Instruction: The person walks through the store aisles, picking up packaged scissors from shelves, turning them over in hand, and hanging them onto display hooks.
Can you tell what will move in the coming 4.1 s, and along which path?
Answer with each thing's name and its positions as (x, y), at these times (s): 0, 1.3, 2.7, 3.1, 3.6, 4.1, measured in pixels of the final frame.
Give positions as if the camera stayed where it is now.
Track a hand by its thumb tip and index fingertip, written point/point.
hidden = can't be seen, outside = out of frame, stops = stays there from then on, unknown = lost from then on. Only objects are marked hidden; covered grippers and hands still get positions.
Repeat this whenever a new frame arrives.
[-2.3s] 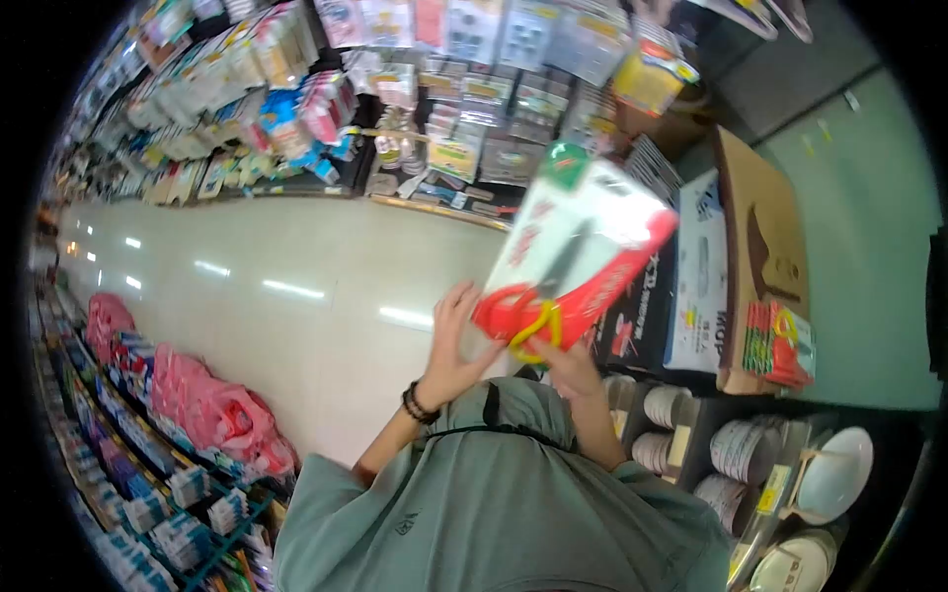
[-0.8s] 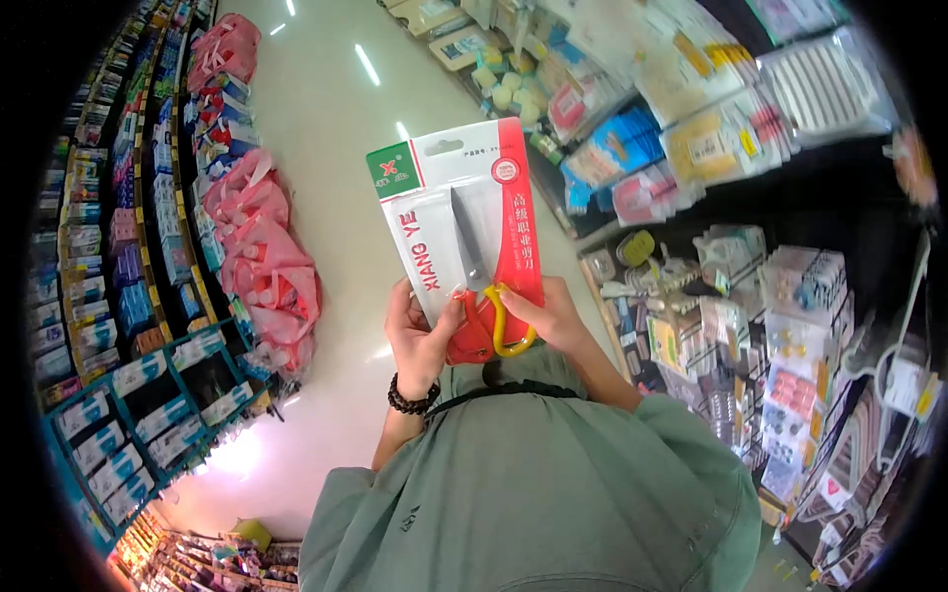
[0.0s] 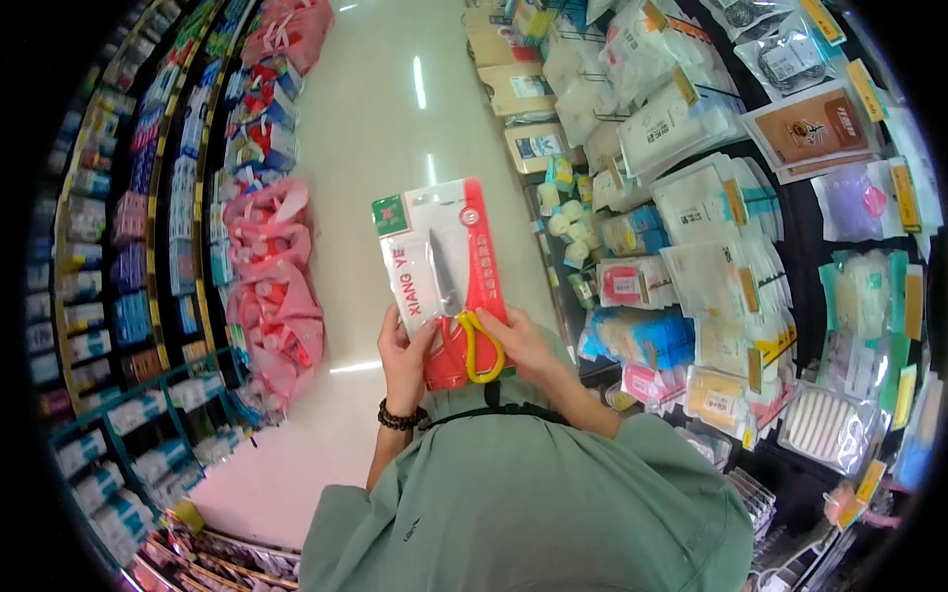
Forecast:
red and white pack of scissors: (443, 284) outside outside outside outside outside
left hand: (432, 320)/(419, 301) outside outside outside outside outside
right hand: (480, 313)/(467, 311) outside outside outside outside outside

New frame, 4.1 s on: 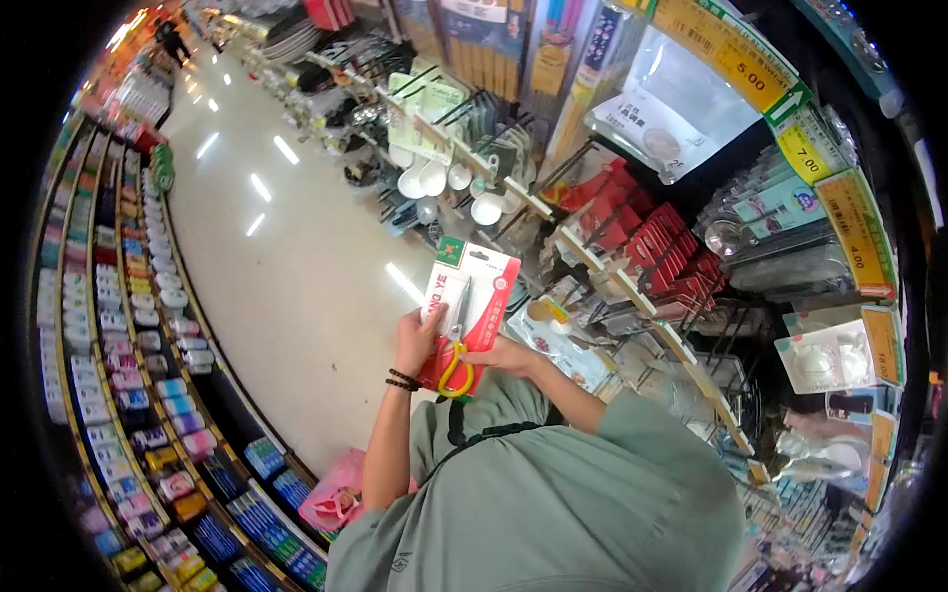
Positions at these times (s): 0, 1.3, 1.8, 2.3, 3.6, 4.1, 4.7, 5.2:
red and white pack of scissors: (464, 317) (518, 237) (524, 229) (538, 210) (543, 195) stops
left hand: (441, 307)/(440, 323) (501, 222)/(501, 230) (507, 217)/(511, 226) (516, 201)/(522, 195) (538, 168)/(542, 177) (543, 173)/(542, 179) (545, 169)/(546, 170) (544, 167)/(546, 172)
right hand: (463, 358)/(450, 338) (505, 284)/(514, 275) (532, 264)/(533, 258) (557, 230)/(569, 221) (579, 202)/(569, 206) (559, 200)/(560, 201) (564, 195)/(567, 201) (558, 208)/(566, 216)

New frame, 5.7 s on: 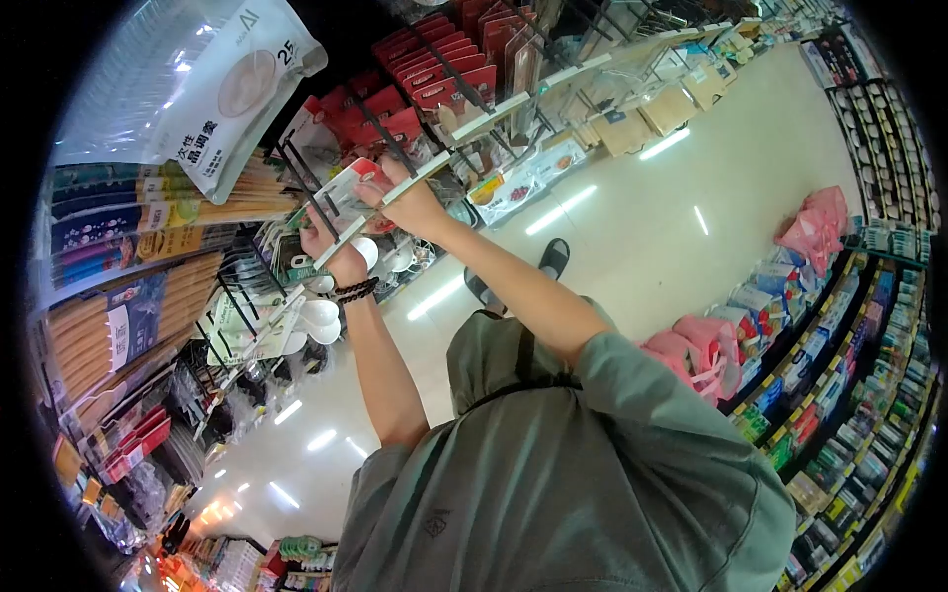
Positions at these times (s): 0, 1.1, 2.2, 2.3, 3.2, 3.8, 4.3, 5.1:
left hand: (310, 211)/(322, 207) (359, 203)/(361, 194) (794, 142)/(791, 141) (819, 151)/(817, 150) (876, 172)/(874, 173) (883, 134)/(882, 135) (886, 129)/(885, 129) (890, 118)/(890, 120)
right hand: (358, 197)/(370, 178) (659, 253)/(652, 249) (802, 216)/(797, 215) (813, 211)/(808, 211) (863, 192)/(859, 191) (890, 150)/(885, 145) (892, 131)/(889, 127) unknown

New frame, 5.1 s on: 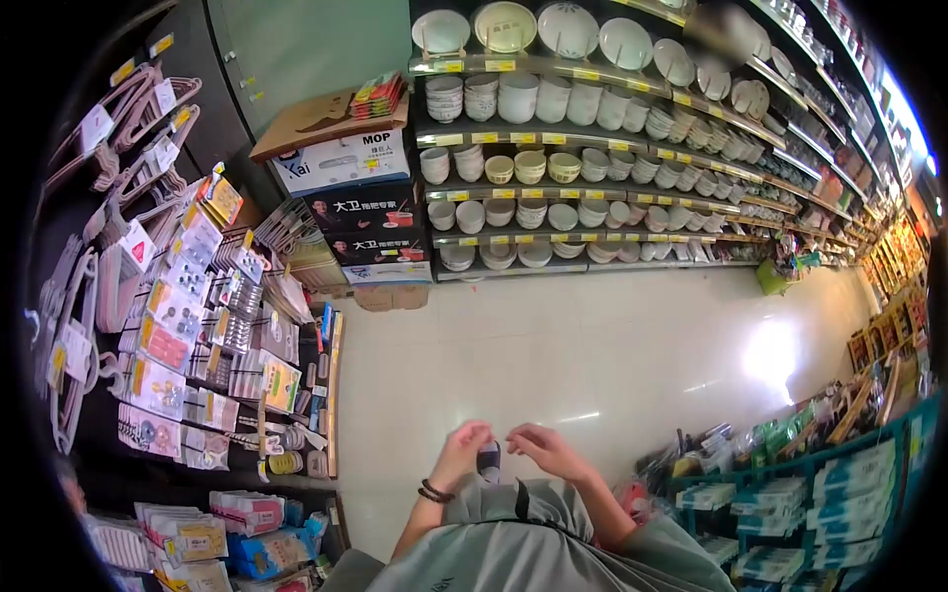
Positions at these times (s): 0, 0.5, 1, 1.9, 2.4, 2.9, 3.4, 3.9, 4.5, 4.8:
red and white pack of scissors: (378, 90) (378, 90) (378, 90) (378, 90) (378, 90) (376, 98) (355, 111) (253, 201) (223, 366) (216, 424)
left hand: (486, 431)/(492, 427) (460, 313)/(465, 312) (424, 216)/(427, 215) (316, 180)/(318, 178) (342, 113)/(343, 104) (350, 107)/(354, 96) (301, 115)/(305, 108) (225, 195)/(219, 199) (185, 363)/(177, 388) (180, 423)/(178, 450)
right hand: (518, 441)/(509, 440) (489, 327)/(482, 325) (448, 187)/(443, 192) (368, 142)/(367, 141) (368, 102)/(361, 105) (369, 100)/(368, 107) (336, 135)/(337, 134) (291, 226)/(284, 227) (236, 316)/(245, 342) (208, 372)/(224, 394)

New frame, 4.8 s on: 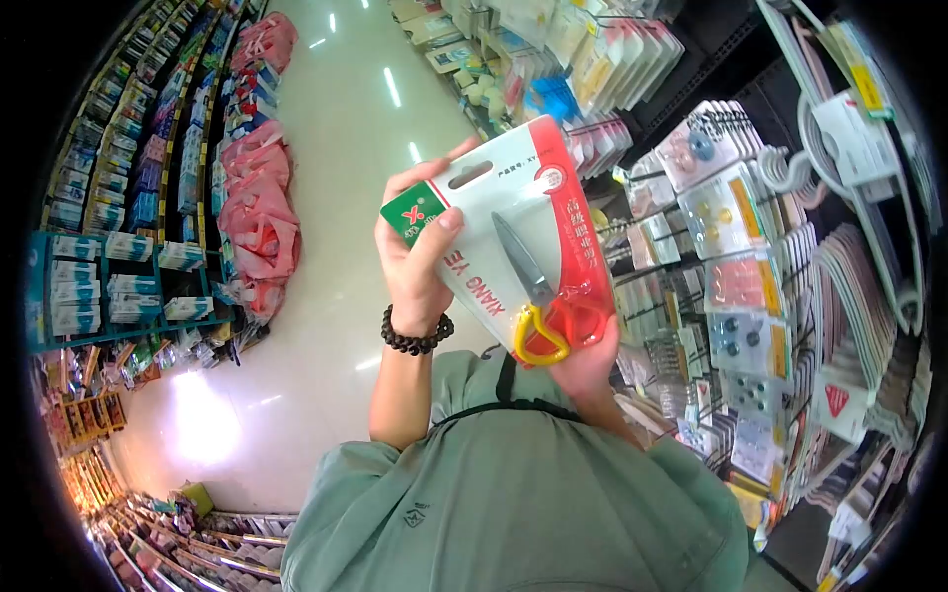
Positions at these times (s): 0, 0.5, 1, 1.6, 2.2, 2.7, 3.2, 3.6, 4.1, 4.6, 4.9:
red and white pack of scissors: (511, 249) (497, 109) (406, 58) (340, 20) outside outside outside outside outside outside outside
left hand: (454, 214)/(442, 163) (478, 68)/(446, 22) (345, 41)/(354, 38) (306, 12)/(307, 13) outside outside outside outside outside outside outside
right hand: (612, 311)/(562, 295) (593, 164)/(551, 155) (505, 69)/(472, 71) (402, 7)/(398, 13) outside outside outside outside outside outside outside

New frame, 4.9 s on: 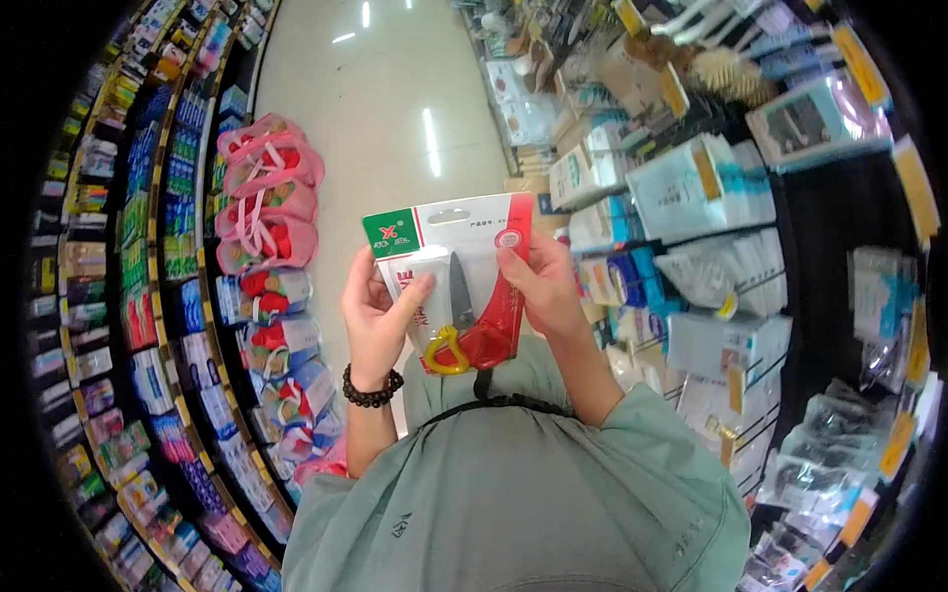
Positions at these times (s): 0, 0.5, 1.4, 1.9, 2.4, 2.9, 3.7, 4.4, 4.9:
red and white pack of scissors: (455, 284) (438, 116) outside outside outside outside outside outside outside
left hand: (426, 277)/(399, 238) (411, 112)/(396, 98) outside outside outside outside outside outside outside
right hand: (497, 261)/(485, 230) (453, 120)/(454, 101) outside outside outside outside outside outside outside

